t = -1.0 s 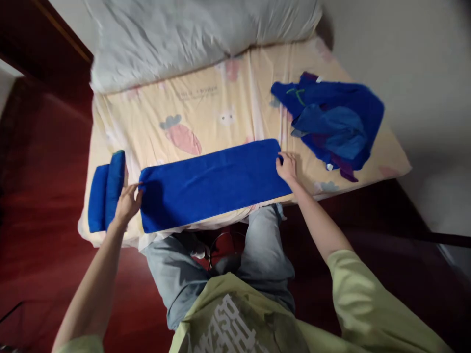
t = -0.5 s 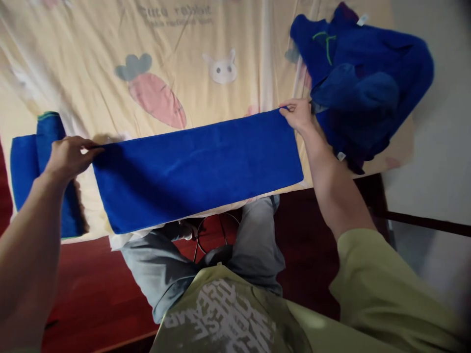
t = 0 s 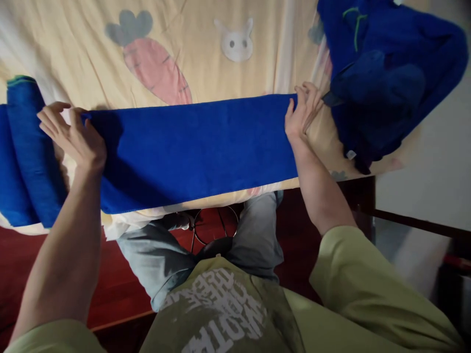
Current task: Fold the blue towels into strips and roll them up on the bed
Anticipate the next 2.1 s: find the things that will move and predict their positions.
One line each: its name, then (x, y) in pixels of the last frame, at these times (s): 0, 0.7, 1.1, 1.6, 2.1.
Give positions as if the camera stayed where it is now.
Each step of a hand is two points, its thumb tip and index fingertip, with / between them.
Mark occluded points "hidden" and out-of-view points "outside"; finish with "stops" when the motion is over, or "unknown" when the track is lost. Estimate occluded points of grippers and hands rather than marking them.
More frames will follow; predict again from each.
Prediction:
right hand: (291, 103)/(292, 91) (288, 170)/(294, 152) (288, 184)/(298, 167) (236, 221)/(235, 215) (222, 197)/(224, 196)

